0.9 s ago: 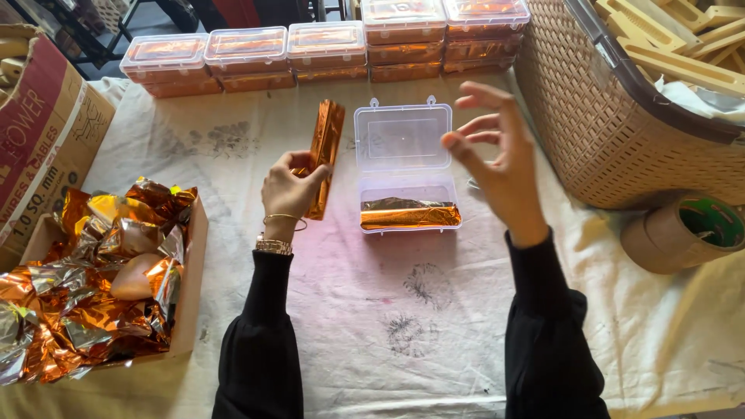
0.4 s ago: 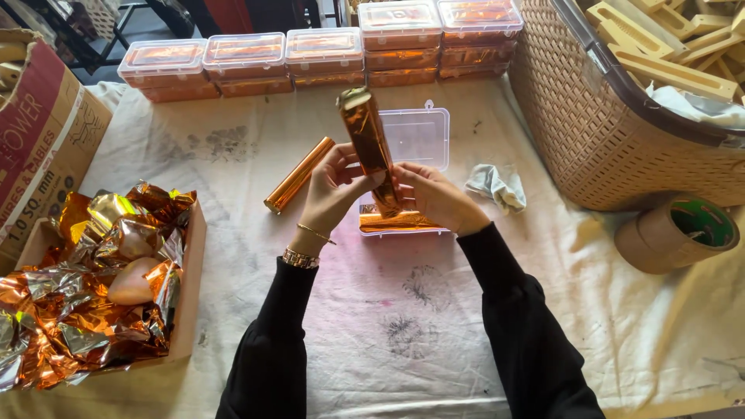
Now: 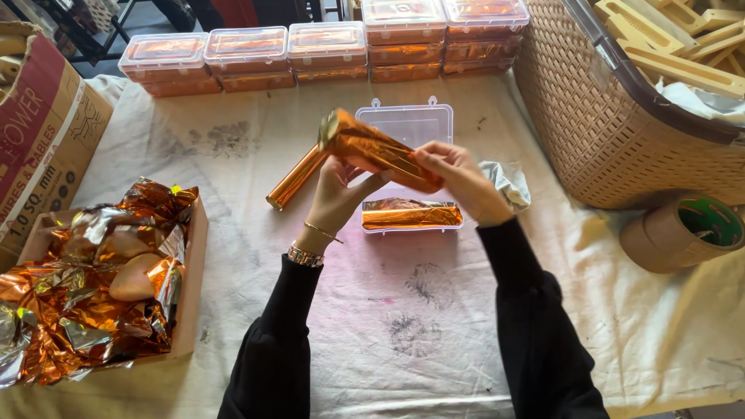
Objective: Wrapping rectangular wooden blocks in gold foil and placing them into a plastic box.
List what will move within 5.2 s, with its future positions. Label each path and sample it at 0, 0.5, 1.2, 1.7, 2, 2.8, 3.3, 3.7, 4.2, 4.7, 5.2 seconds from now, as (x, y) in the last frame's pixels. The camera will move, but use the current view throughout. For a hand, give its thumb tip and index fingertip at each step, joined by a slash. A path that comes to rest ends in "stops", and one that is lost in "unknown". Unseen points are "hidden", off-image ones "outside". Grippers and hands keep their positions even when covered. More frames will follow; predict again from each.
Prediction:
gold foil-wrapped block: (382, 152) (419, 177) (408, 195) (409, 198) stops
left hand: (386, 175)/(372, 141) (387, 181)/(384, 167) (382, 197)/(377, 185) (384, 201)/(378, 186) (375, 196)/(380, 188) (371, 196)/(359, 173) (310, 188)/(291, 162) (314, 186)/(296, 164) (382, 205)/(380, 186) (381, 205)/(382, 195) (382, 216)/(381, 196)
right hand: (424, 154)/(413, 159) (446, 165)/(442, 163) (430, 186)/(430, 187) (429, 192)/(432, 188) (431, 192)/(430, 187) (431, 193)/(428, 187) (445, 160)/(442, 151) (435, 172)/(436, 161) (429, 199)/(426, 186) (431, 204)/(429, 192) (432, 215)/(426, 194)

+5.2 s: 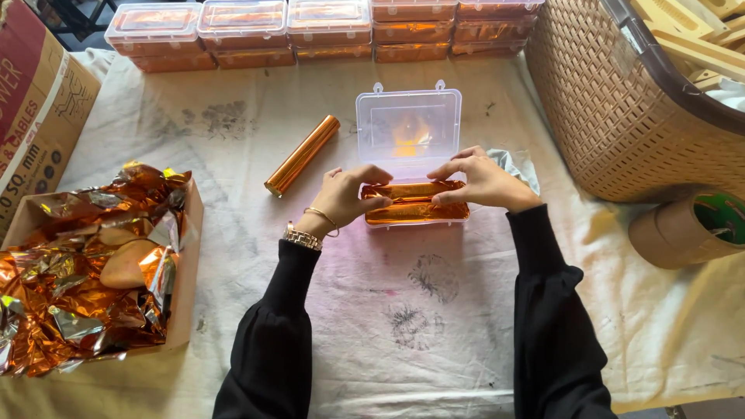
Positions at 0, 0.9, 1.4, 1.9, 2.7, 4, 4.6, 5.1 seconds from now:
gold foil-wrapped block: (303, 155) (303, 155) (302, 152) (369, 115) (414, 123) (407, 166) (414, 166) (413, 170)
left hand: (386, 203)/(385, 182) (386, 200)/(377, 159) (307, 173)/(276, 132) (354, 148)/(325, 132) (398, 157)/(372, 141) (379, 162)/(379, 145) (377, 178)/(379, 164) (373, 179)/(374, 164)
right hand: (438, 203)/(431, 181) (438, 219)/(429, 175) (444, 149)/(447, 125) (428, 139)/(426, 120) (422, 140)/(408, 132) (422, 172)/(419, 153) (441, 172)/(437, 151) (451, 172)/(443, 155)

